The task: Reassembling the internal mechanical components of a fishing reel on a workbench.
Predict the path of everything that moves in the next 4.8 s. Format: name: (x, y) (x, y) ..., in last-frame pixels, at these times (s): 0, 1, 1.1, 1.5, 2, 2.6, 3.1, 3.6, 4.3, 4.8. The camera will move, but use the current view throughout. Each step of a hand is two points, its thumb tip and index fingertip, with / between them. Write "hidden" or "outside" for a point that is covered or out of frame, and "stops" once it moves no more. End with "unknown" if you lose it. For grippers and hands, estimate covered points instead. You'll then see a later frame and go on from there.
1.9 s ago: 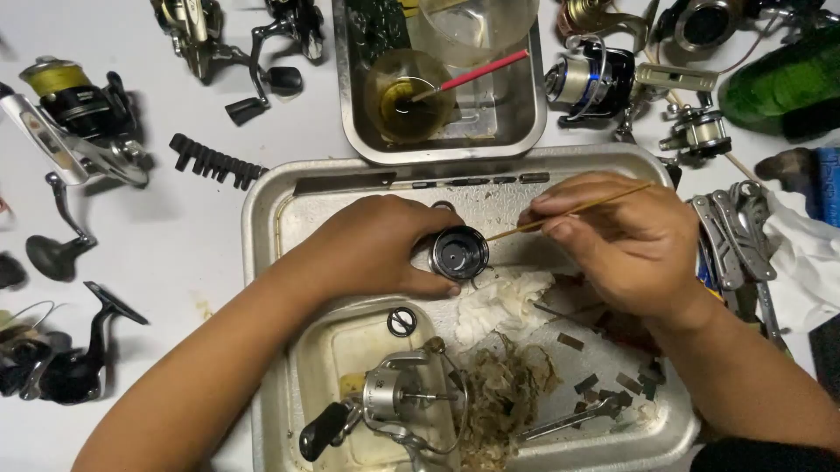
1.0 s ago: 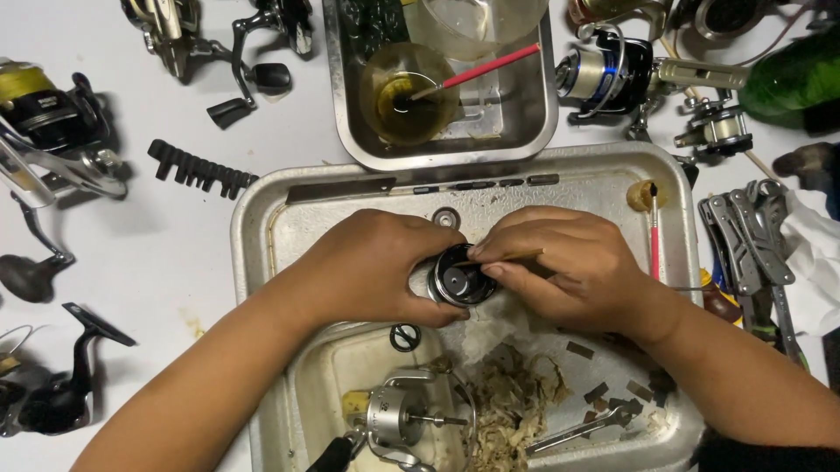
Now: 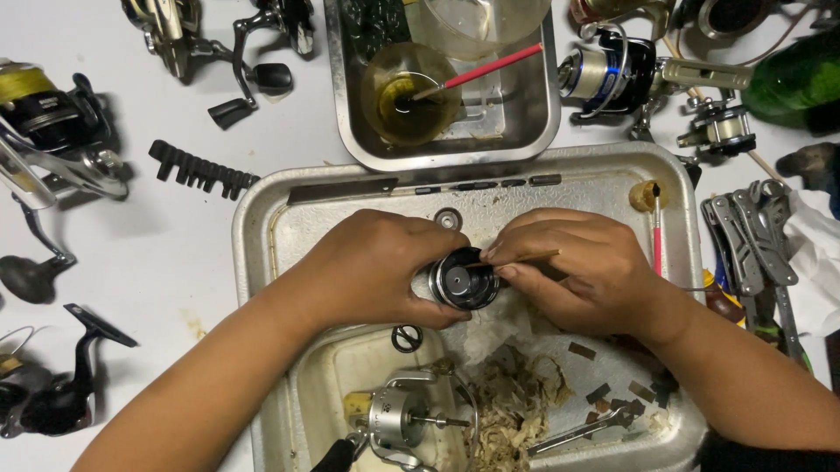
black and silver reel spool: (461, 278) (461, 281) (460, 281) (460, 285) (461, 289) (461, 295) (460, 295) (466, 295) (463, 288) (461, 289)
thin wooden stick: (513, 260) (511, 280) (514, 283) hidden hidden hidden hidden hidden hidden hidden
right hand: (501, 268)/(498, 261) (492, 289)/(484, 278) (491, 291)/(480, 283) (485, 295)/(475, 286) (485, 308)/(476, 300) (484, 312)/(483, 315) (485, 310)/(484, 313) (497, 294)/(494, 294) (488, 303)/(483, 298) (485, 303)/(474, 297)

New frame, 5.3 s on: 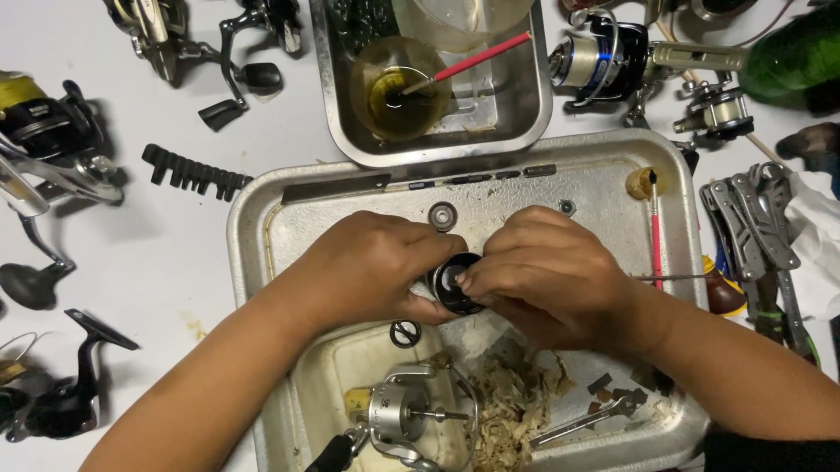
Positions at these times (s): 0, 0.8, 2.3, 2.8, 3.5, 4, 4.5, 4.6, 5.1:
black and silver reel spool: (457, 283) (463, 283) (451, 257) stops
thin wooden stick: hidden (517, 271) (602, 206) (535, 296) stops
white drag washer: hidden hidden hidden hidden (376, 223) (371, 213) (407, 165) (402, 162) (453, 236)
round metal drag washer: hidden hidden hidden hidden (387, 214) hidden hidden hidden (386, 167)
left hand: (452, 312)/(459, 257) (451, 317)/(460, 254) (441, 309)/(457, 239) (375, 167)/(416, 173) (350, 187)/(423, 150) (346, 176)/(407, 132) (403, 202)/(409, 136) (398, 194)/(406, 133) (384, 167)/(391, 128)
right hand: (477, 291)/(473, 288) (500, 281)/(493, 270) (602, 240)/(602, 235) (549, 353)/(535, 339) (411, 235)/(400, 217) (379, 237)/(374, 213) (410, 171)/(400, 153) (406, 172)/(402, 158) (461, 234)/(458, 225)

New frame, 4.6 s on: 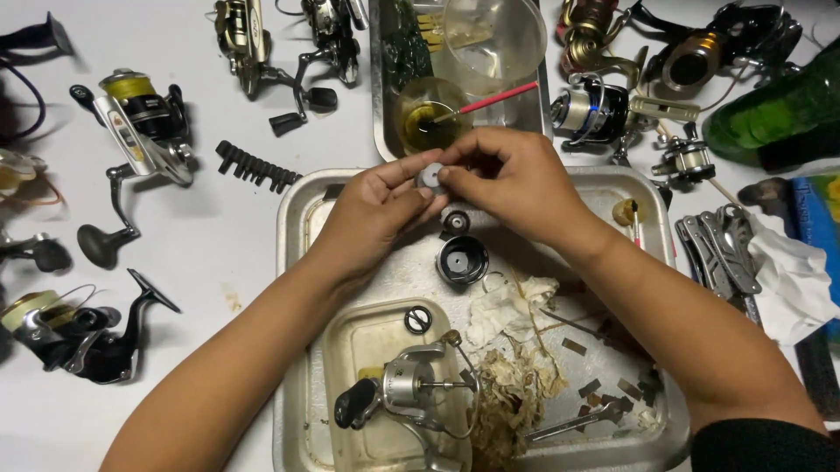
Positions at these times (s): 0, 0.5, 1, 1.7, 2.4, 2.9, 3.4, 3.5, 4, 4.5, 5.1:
white drag washer: (433, 176) (470, 239) (453, 259) (456, 257) (456, 257) (456, 257) (456, 257) hidden hidden hidden hidden
round metal drag washer: hidden (419, 179) (423, 182) (439, 187) (513, 192) (497, 200) (477, 228) (474, 233) (455, 259) (455, 259) hidden
white drag washer: hidden hidden hidden (423, 187) (423, 184) (421, 184) (422, 188) (422, 189) (425, 191) (439, 195) (457, 264)
left hand: (428, 200)/(438, 154) (420, 177)/(426, 150) (421, 181)/(427, 154) (434, 197)/(438, 164) (424, 189)/(429, 159) (425, 186)/(431, 156) (425, 186)/(431, 160) (424, 187)/(430, 160) (418, 181)/(431, 164) (429, 200)/(442, 167) (425, 192)/(439, 166)
right hand: (439, 179)/(437, 169) (479, 233)/(475, 229) (465, 252)/(477, 257) (441, 193)/(443, 180) (512, 190)/(513, 172) (509, 207)/(493, 191) (466, 259)/(475, 250) (462, 254)/(473, 249) (460, 256)/(472, 248) (442, 192)/(448, 183) (469, 266)/(474, 254)

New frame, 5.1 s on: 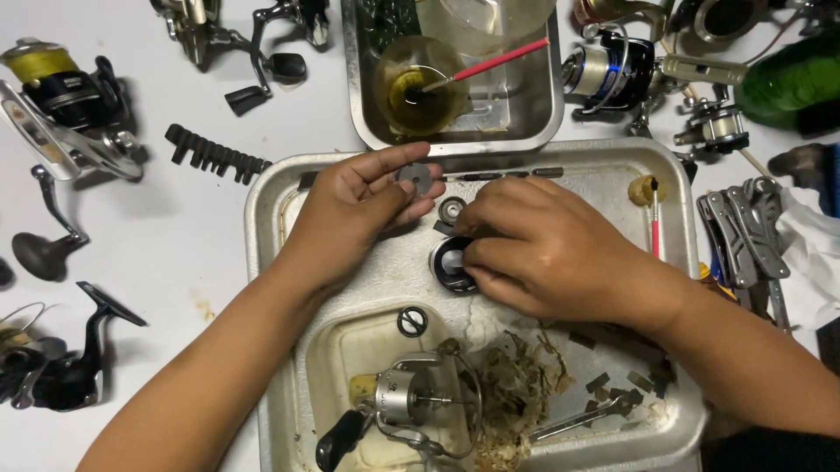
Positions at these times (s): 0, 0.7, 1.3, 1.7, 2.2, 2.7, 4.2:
eared metal drag washer: (415, 178) (415, 178) (424, 187) (471, 214) (483, 231) (482, 227) (509, 207)
round metal drag washer: hidden hidden (406, 186) (407, 187) (409, 187) (412, 190) (413, 232)
left hand: (412, 184)/(428, 150) (412, 188)/(426, 148) (423, 195)/(431, 153) (410, 183)/(428, 157) (404, 169)/(435, 164) (402, 171)/(437, 165) (455, 275)/(467, 224)
right hand: (466, 273)/(471, 259) (500, 256)/(468, 253) (437, 185)/(434, 178) (487, 214)/(485, 207) (500, 229)/(478, 208) (497, 226)/(480, 208) (521, 191)/(494, 188)

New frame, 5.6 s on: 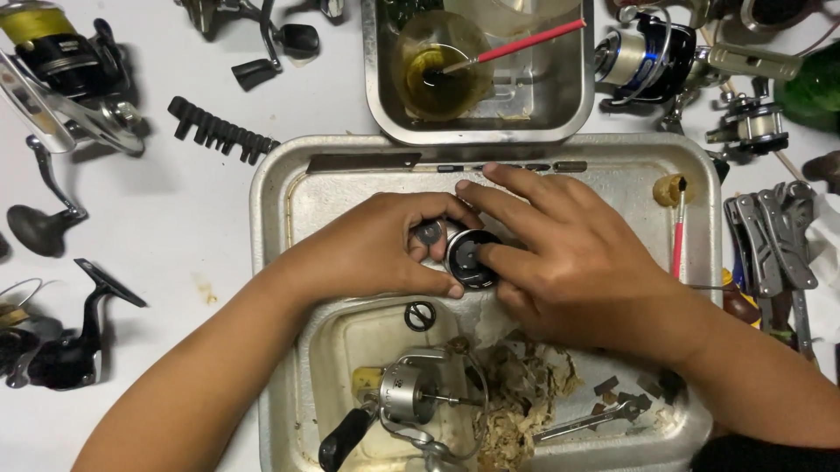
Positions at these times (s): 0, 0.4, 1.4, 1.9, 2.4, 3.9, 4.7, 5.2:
thin wooden stick: hidden hidden (631, 333) (714, 121) (622, 170) (487, 248) hidden hidden
round metal drag washer: (429, 233) (429, 234) (420, 185) (424, 183) stops
left hand: (458, 297)/(475, 239) (458, 298)/(478, 237) (414, 140)/(458, 154) (409, 141)/(453, 155) (419, 149)/(455, 157) stops
right hand: (496, 288)/(490, 264) (514, 259)/(514, 235) (619, 331)/(602, 321) (668, 201)/(670, 155) (631, 225)/(652, 160) (504, 247)/(510, 230) (501, 234)/(501, 251) (511, 210)/(524, 234)

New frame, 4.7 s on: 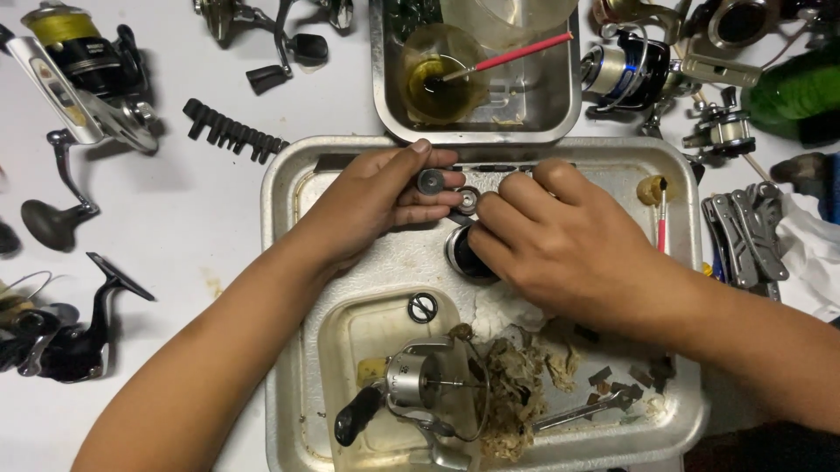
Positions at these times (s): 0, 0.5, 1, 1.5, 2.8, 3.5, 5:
thin wooden stick: hidden hidden hidden hidden hidden (537, 242) (598, 351)
round metal drag washer: (429, 181) (431, 182) (429, 180) (431, 180) hidden (433, 188) (492, 227)
left hand: (423, 144)/(456, 158) (424, 145)/(455, 159) (420, 146)/(453, 158) (422, 146)/(452, 158) (444, 179)/(460, 165) (427, 160)/(458, 164) (475, 232)/(479, 152)
right hand: (500, 221)/(500, 237) (510, 197)/(522, 219) (526, 224)/(516, 229) (527, 217)/(526, 237) (505, 273)/(504, 248) (565, 248)/(571, 233) (513, 231)/(513, 246)

